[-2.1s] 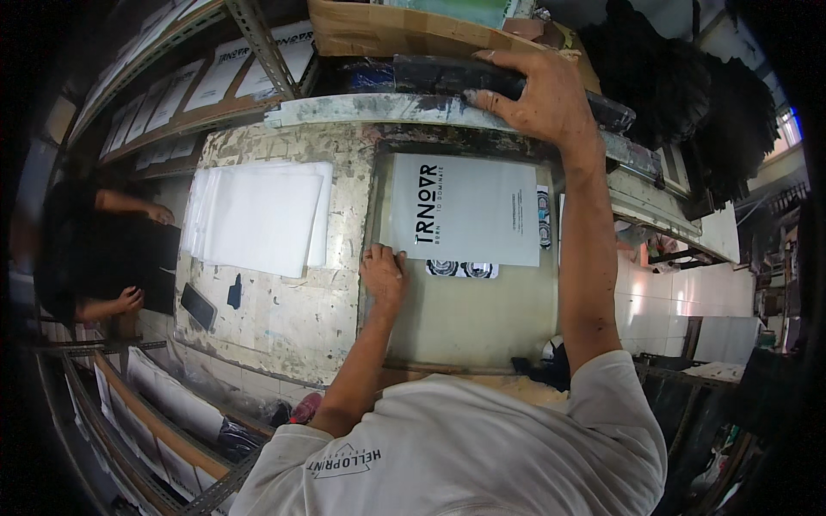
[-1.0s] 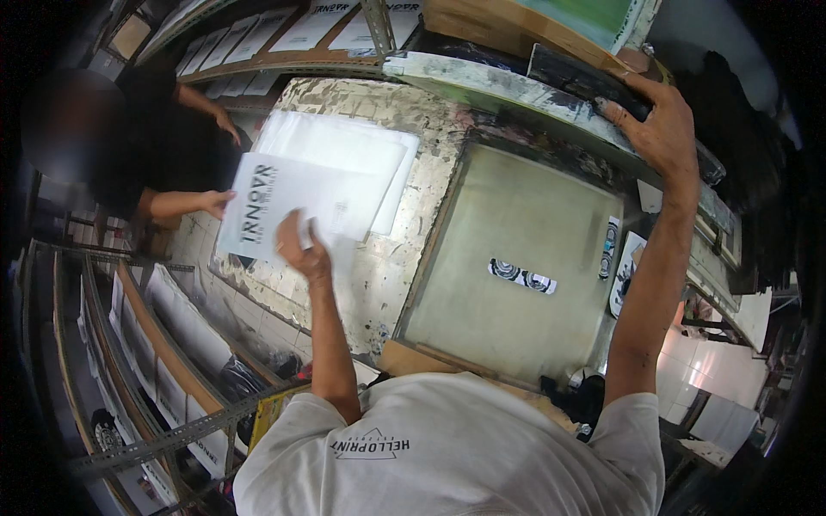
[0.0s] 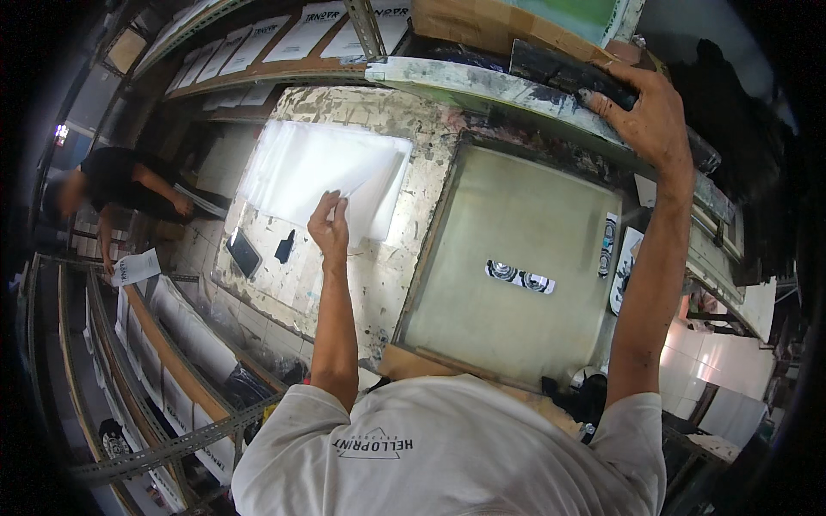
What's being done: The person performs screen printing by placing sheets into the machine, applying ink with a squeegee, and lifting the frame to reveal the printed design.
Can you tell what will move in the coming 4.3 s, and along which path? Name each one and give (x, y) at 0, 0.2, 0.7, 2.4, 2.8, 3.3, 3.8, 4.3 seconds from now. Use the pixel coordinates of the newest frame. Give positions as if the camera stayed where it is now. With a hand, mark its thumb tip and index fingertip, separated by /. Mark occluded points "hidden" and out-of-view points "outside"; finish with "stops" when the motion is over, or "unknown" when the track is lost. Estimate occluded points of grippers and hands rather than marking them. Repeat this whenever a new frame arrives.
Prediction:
ink-stained screen printing frame: (549, 116) (543, 113) (578, 127) (516, 210) (513, 210) (516, 211) (535, 193) (575, 143)
black squeegee: (609, 93) (611, 93) (617, 98) (534, 261) (552, 170) (554, 165) (564, 238) (615, 120)
translucent white plastic sheet: (333, 174) (386, 192) (523, 203) hidden hidden hidden (521, 269) (537, 219)
left hand: (346, 202)/(344, 197) (414, 224)/(413, 212) (535, 250)/(545, 225) (425, 279)/(390, 246) (426, 282)/(390, 247) (421, 281)/(388, 251) (409, 219)/(365, 195) (466, 235)/(452, 233)
right hand: (589, 99)/(609, 67) (592, 100)/(612, 66) (583, 94)/(602, 67) (523, 277)/(521, 236) (542, 179)/(540, 145) (541, 168)/(532, 148) (528, 258)/(539, 209) (571, 121)/(587, 83)

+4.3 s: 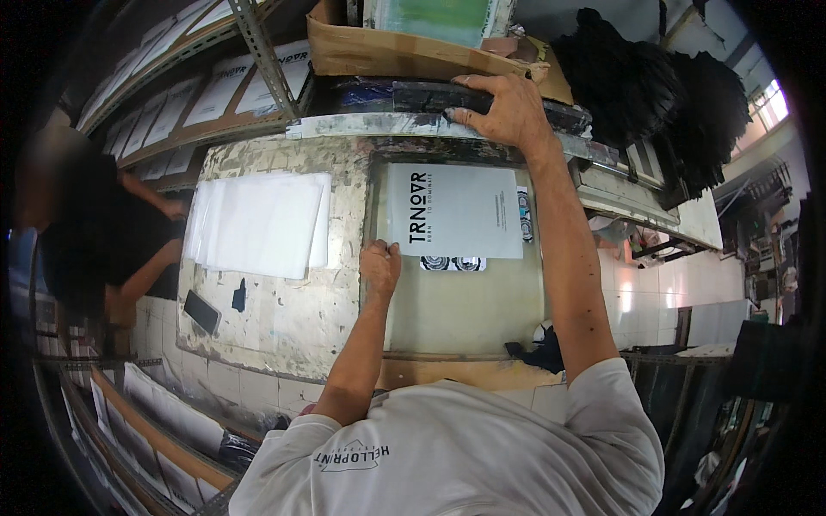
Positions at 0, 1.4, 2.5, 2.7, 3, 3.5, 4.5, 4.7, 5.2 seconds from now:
ink-stained screen printing frame: (462, 133) (435, 125) (445, 103) stops
black squeegee: (490, 104) (478, 91) (488, 70) stops
translucent white plastic sheet: (454, 210) (188, 199) hidden hidden hidden hidden hidden hidden hidden
translucent white plastic sheet: (262, 224) (262, 224) (266, 220) (270, 215) (290, 216) (297, 222) (300, 220) (298, 224) (302, 218)
left hand: (397, 244)/(384, 246) (568, 326)/(593, 272) (293, 261)/(286, 252) (264, 244)/(261, 233) (337, 251)/(318, 231) (350, 253)/(341, 248) (312, 236)/(309, 234) (314, 235)/(312, 231) (309, 221)/(308, 219)
right hand: (454, 117)/(462, 83) (448, 101)/(467, 70) (464, 78)/(476, 50) (467, 76)/(479, 49) (464, 79)/(478, 51) (465, 78)/(480, 48) (463, 80)/(478, 55) stops

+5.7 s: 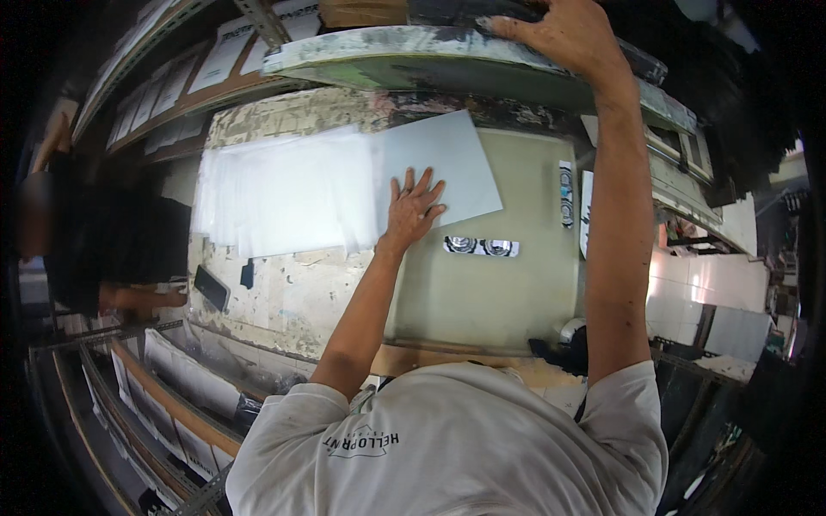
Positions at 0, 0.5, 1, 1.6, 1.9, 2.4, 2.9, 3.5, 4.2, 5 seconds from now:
ink-stained screen printing frame: (484, 67) (488, 66) (484, 79) (465, 178) (465, 178) (464, 180) (465, 172) (497, 104) (489, 87) (494, 79)
black squeegee: (539, 26) (553, 28) (543, 43) (496, 239) (492, 205) (495, 106) (502, 207) (544, 65) (544, 57) (546, 49)
translucent white plastic sheet: (432, 172) (485, 182) (483, 185) hidden hidden hidden hidden (488, 185) (388, 181) (174, 138)
left hand: (447, 210)/(445, 184) (512, 226)/(516, 200) (493, 214)/(486, 178) (383, 266)/(343, 235) (383, 272)/(347, 244) (384, 275)/(347, 246) (364, 259)/(329, 235) (411, 221)/(397, 219) (300, 224)/(299, 226) (338, 210)/(337, 212)
right hand: (498, 26)/(526, 3) (494, 23)/outside (497, 43)/(516, 16) (482, 236)/(473, 207) (485, 217)/(472, 179) (484, 110)/(473, 85) (488, 214)/(473, 185) (493, 80)/(508, 35) (492, 66)/(514, 25) (495, 56)/(518, 19)

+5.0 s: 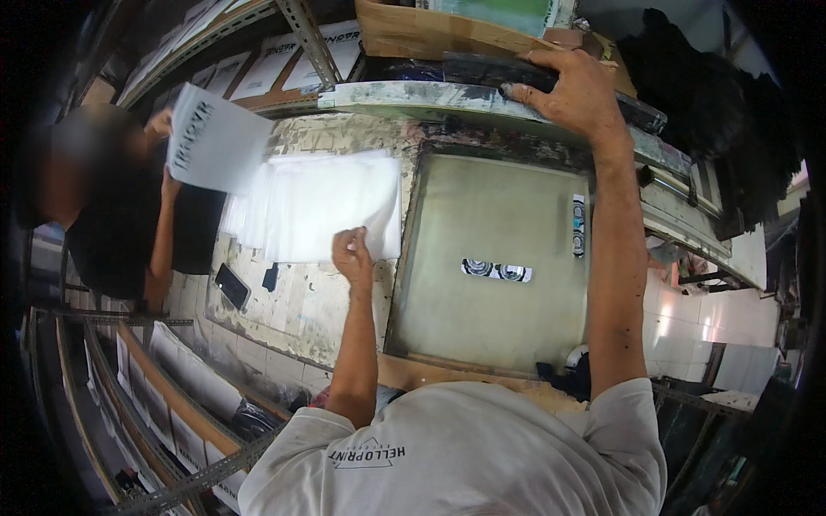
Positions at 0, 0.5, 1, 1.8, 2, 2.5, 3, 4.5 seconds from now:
ink-stained screen printing frame: (510, 114) (512, 111) (516, 111) (490, 176) (488, 201) (486, 206) (479, 209) (471, 123)
black squeegee: (555, 86) (552, 81) (552, 79) (536, 183) (509, 242) (508, 238) (507, 140) (540, 90)
translucent white plastic sheet: (336, 206) (432, 218) (499, 207) (489, 237) hidden hidden hidden (485, 209)
left hand: (363, 228)/(362, 230) (463, 251)/(461, 231) (537, 250)/(537, 225) (409, 228)/(353, 200) (398, 270)/(359, 238) (409, 290)/(368, 264) (410, 292)/(367, 263) (439, 228)/(428, 220)
right hand: (511, 93)/(532, 60) (513, 88)/(533, 57) (512, 83)/(530, 54) (509, 195)/(513, 158) (502, 245)/(498, 220) (497, 245)/(489, 212) (499, 146)/(490, 120) (546, 106)/(546, 70)

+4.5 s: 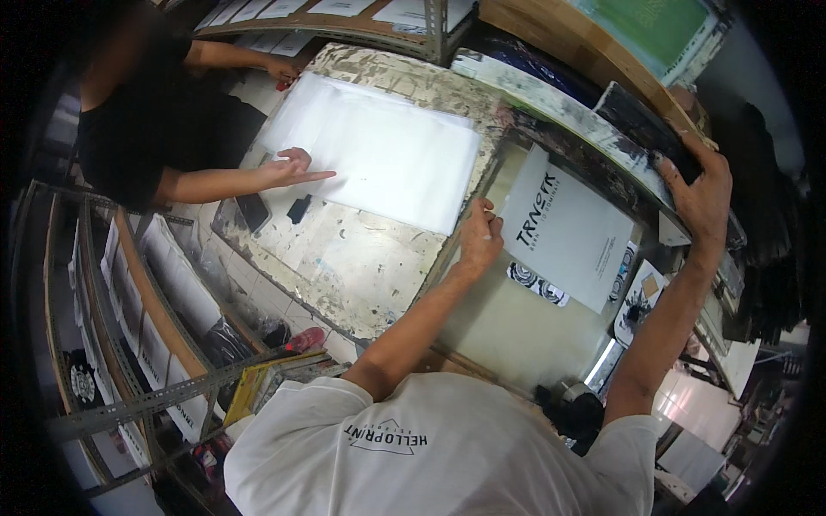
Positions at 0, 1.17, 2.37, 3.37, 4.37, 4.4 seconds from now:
ink-stained screen printing frame: (587, 139) (578, 122) (583, 126) (578, 117) (587, 121) (586, 122)
black squeegee: (665, 144) (669, 140) (670, 141) (666, 130) stops
translucent white plastic sheet: (565, 228) (355, 98) (263, 26) hidden hidden hidden
translucent white plastic sheet: (403, 168) (403, 168) (406, 170) (455, 204) stops
small dark cloth scrap: (299, 209) (299, 209) (299, 209) (299, 206) (434, 213) (434, 212)
left hand: (496, 221)/(489, 209) (292, 122)/(293, 105) (429, 196)/(428, 195) (300, 211)/(295, 206) (422, 224)/(425, 220) (422, 224)/(425, 220)
right hand: (664, 162)/(677, 130) (660, 153)/(681, 125) (658, 147)/(675, 114) (669, 141)/(685, 118) stops

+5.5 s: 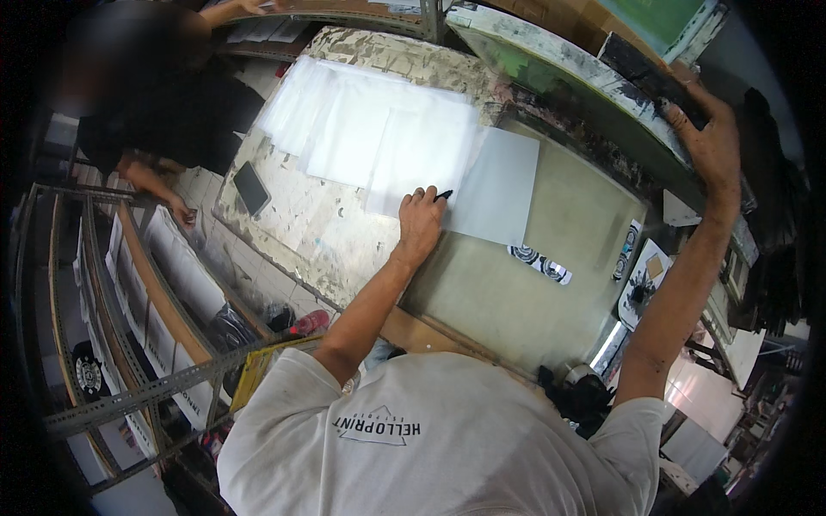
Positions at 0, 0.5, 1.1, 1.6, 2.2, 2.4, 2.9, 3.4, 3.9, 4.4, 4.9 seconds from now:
ink-stained screen printing frame: (587, 97) (588, 93) (596, 92) (597, 93) (598, 95) (596, 96) (601, 97) (621, 107) (633, 123) stops
black squeegee: (669, 97) (669, 95) (666, 95) (672, 98) (673, 101) (671, 103) (673, 103) (678, 105) (684, 115) stops
translucent white plastic sheet: (454, 178) (454, 178) (457, 176) (464, 174) (472, 185) (469, 186) (469, 235) (535, 193) (535, 191) (545, 197) (567, 207)
small dark cloth scrap: (443, 196) (317, 204) (303, 212) stops
left hand: (436, 212)/(441, 208) (315, 207)/(314, 190) (366, 201)/(362, 183) (383, 198)/(396, 165) (400, 215)/(403, 206) (401, 219)/(403, 213) (452, 252)/(461, 229) (462, 125)/(464, 112) (475, 141)/(468, 128) (497, 148)/(491, 137) (524, 156)/(520, 145)

